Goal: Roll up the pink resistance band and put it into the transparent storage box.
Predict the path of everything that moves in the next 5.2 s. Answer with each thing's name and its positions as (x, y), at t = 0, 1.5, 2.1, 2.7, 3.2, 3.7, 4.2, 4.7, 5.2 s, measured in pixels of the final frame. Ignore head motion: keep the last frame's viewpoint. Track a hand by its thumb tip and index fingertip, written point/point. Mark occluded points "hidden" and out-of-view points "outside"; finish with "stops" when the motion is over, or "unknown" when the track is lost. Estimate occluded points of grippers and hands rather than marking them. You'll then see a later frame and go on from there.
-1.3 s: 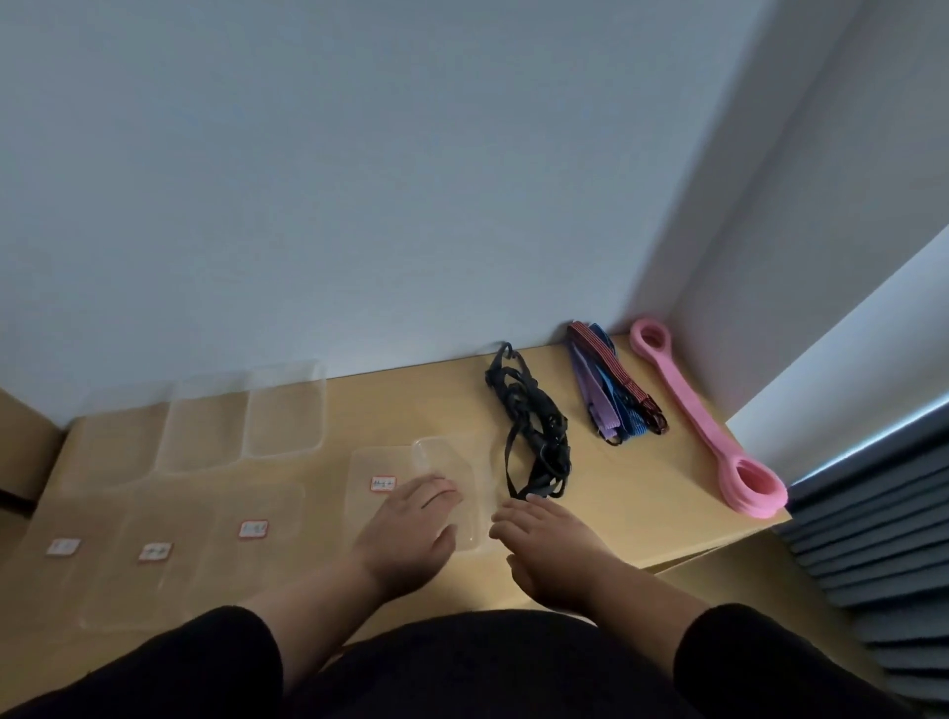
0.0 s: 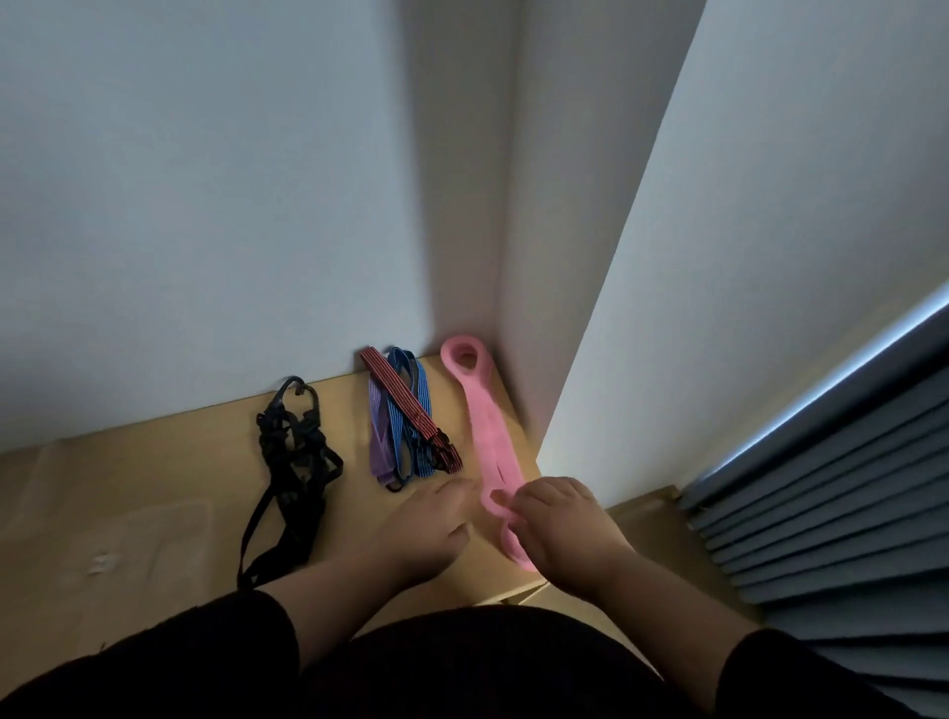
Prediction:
pink figure-eight resistance band: (489, 430) (325, 453) (357, 446) (356, 452) (360, 463) (343, 486) (353, 512) (360, 491) (314, 499)
left hand: (467, 519)/(477, 471) (359, 396)/(385, 398) (395, 408)/(389, 387) (403, 397)/(422, 412) (383, 416)/(411, 385) (385, 434)/(405, 392) (396, 456)/(404, 419) (399, 465)/(418, 466) (383, 494)/(395, 456)
right hand: (508, 519)/(499, 504) (382, 506)/(364, 476) (394, 369)/(384, 382) (371, 306)/(360, 310) (396, 419)/(368, 414) (368, 476)/(359, 456) (397, 397)/(389, 410) (391, 385)/(382, 379) (381, 467)/(379, 464)

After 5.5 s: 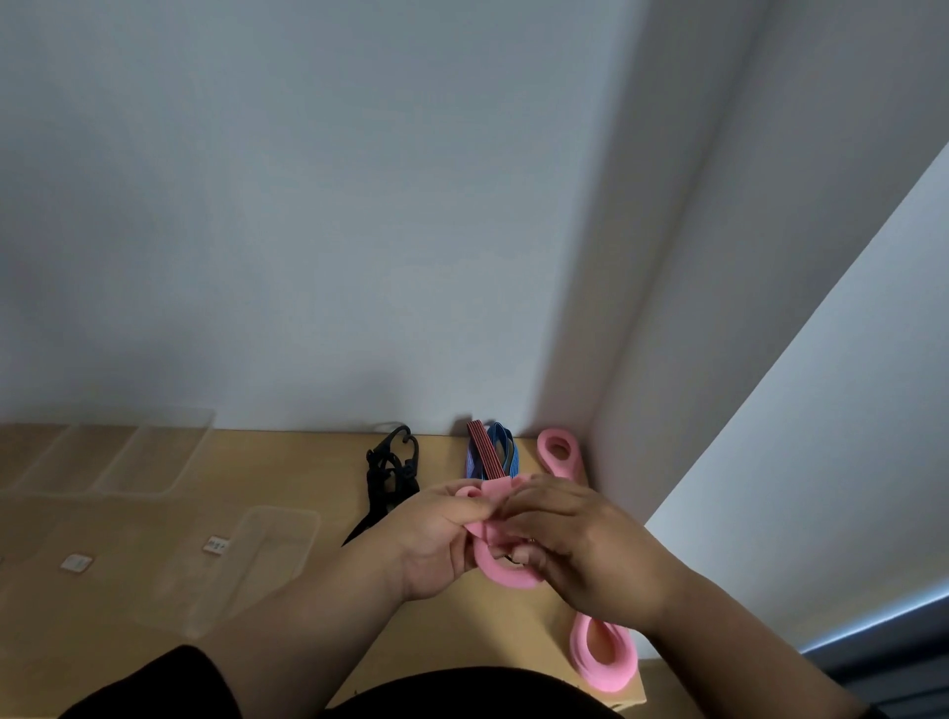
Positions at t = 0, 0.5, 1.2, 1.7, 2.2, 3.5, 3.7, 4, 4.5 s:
pink figure-eight resistance band: (498, 525) (490, 511) (494, 560) (486, 506) (462, 508) (263, 534) (270, 532) (277, 528) (281, 526)
left hand: (508, 507)/(527, 497) (491, 490)/(502, 485) (495, 570)/(518, 552) (481, 495)/(497, 481) (447, 501)/(453, 481) (240, 534)/(249, 532) (249, 523)/(248, 534) (254, 512)/(254, 519) (271, 499)/(275, 493)
right hand: (511, 537)/(494, 521) (517, 543)/(515, 520) (507, 501)/(497, 502) (514, 471)/(524, 485) (489, 496)/(486, 496) (272, 526)/(281, 526) (279, 529)/(286, 531) (287, 523)/(295, 517) (306, 504)/(311, 493)

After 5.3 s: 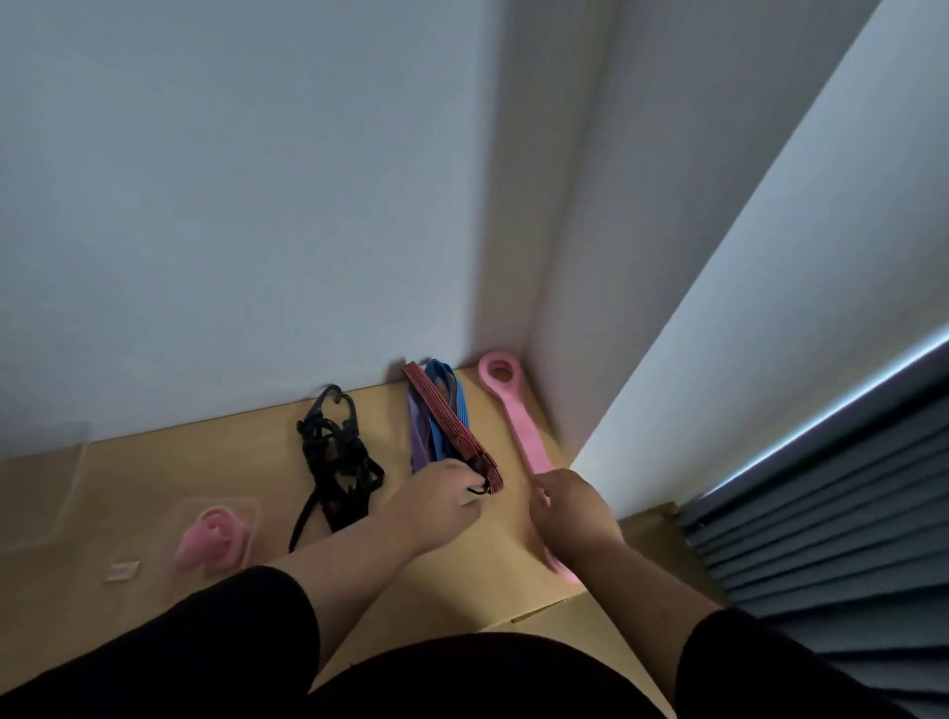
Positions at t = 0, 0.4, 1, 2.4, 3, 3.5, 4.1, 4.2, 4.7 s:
pink figure-eight resistance band: (534, 449) (527, 450) (526, 448) (477, 430) (481, 406) (479, 468) (470, 463) stops
left hand: (484, 495)/(484, 476) (557, 555)/(567, 548) (542, 529)/(540, 517) (490, 389)/(498, 383) (498, 450)/(498, 438) (497, 433)/(495, 456) (463, 446)/(477, 422) (463, 456)/(476, 423) (477, 461)/(472, 456)
right hand: (536, 491)/(528, 477) (591, 565)/(579, 542) (578, 525)/(559, 513) (516, 445)/(507, 431) (498, 367)/(500, 382) (492, 392)/(478, 390) (470, 482)/(454, 467) (466, 494)/(451, 472) (470, 400)/(465, 406)

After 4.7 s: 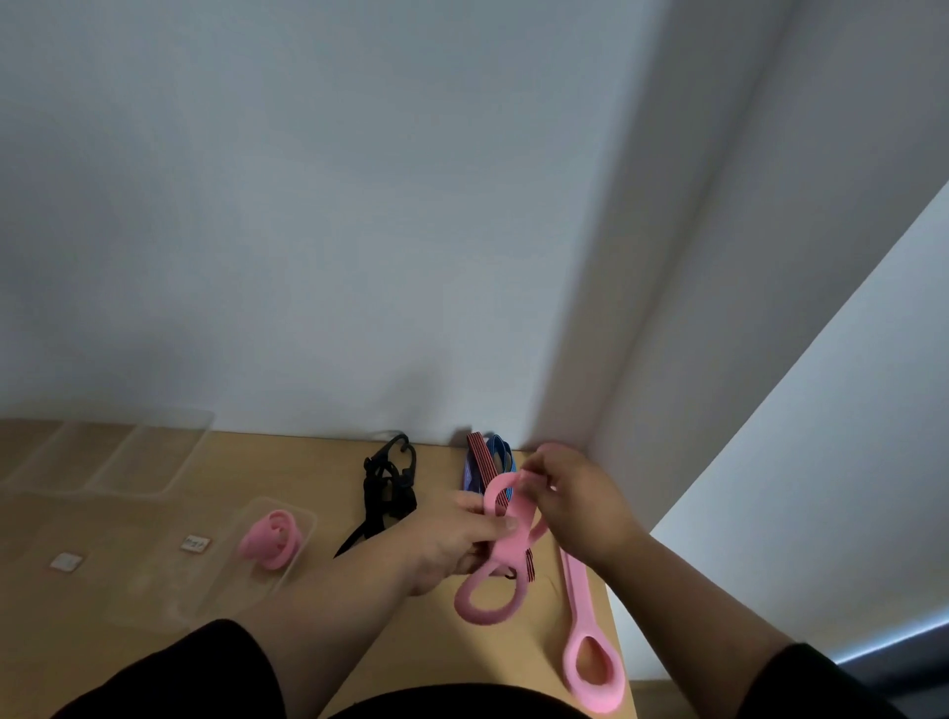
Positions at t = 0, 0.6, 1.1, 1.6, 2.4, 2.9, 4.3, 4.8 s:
pink figure-eight resistance band: (510, 540) (487, 538) (476, 539) (471, 518) (440, 561) (384, 565) (230, 573) (241, 582)
left hand: (520, 531)/(517, 527) (497, 526)/(504, 526) (477, 494)/(495, 518) (465, 517)/(479, 511) (432, 568)/(459, 558) (380, 571)/(396, 555) (184, 560)/(180, 566) (199, 574)/(202, 575)
right hand: (527, 475)/(521, 479) (492, 510)/(493, 506) (497, 520)/(478, 498) (501, 519)/(498, 520) (445, 555)/(433, 554) (402, 548)/(394, 560) (214, 582)/(218, 576) (222, 576)/(234, 579)

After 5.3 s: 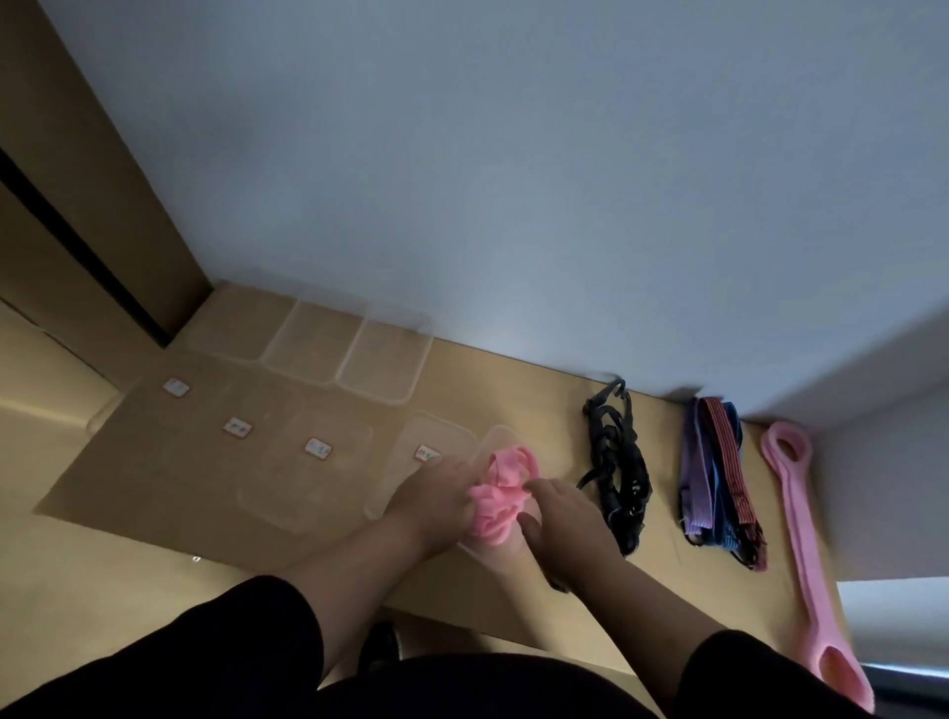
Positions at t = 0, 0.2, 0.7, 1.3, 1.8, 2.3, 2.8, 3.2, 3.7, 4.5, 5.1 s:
pink figure-eight resistance band: (807, 549) (807, 549) (807, 549) (807, 549) (802, 551) (840, 552) (849, 554) (819, 557) (808, 547) (819, 561) (823, 569)
left hand: (480, 488)/(484, 482) (495, 488)/(500, 483) (606, 519)/(625, 492) (803, 644)/(800, 620) (820, 664)/(818, 640) (880, 627)/(886, 586) (934, 622)/(921, 610) (932, 628)/(924, 553) (897, 589)/(898, 576) (939, 609)/(921, 576) outside
right hand: (517, 509)/(520, 481) (531, 501)/(534, 469) (638, 550)/(643, 509) (844, 671)/(822, 629) (863, 703)/(847, 680) outside/(942, 621) outside (919, 603)/(894, 604) (911, 591)/(885, 578) outside/(933, 565) outside

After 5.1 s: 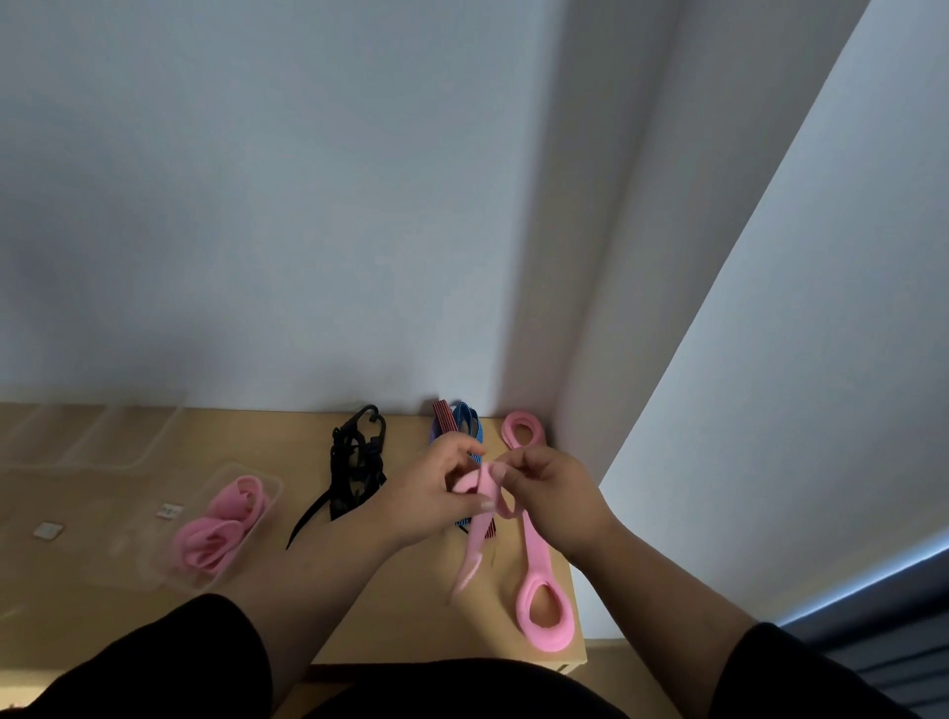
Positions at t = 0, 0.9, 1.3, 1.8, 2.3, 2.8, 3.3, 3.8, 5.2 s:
pink figure-eight resistance band: (482, 507) (473, 500) (453, 515) (473, 490) (476, 490) (459, 473) (464, 461) (463, 473) (365, 519)
left hand: (490, 503)/(486, 451) (479, 506)/(456, 434) (465, 502)/(455, 479) (473, 534)/(471, 465) (479, 502)/(479, 450) (440, 445)/(439, 423) (447, 455)/(444, 452) (454, 467)/(464, 457) (352, 519)/(359, 504)
right hand: (496, 465)/(489, 477) (473, 480)/(470, 488) (484, 450)/(462, 482) (475, 446)/(476, 450) (471, 460)/(472, 461) (488, 460)/(468, 478) (486, 477)/(478, 479) (468, 491)/(460, 487) (371, 526)/(368, 520)

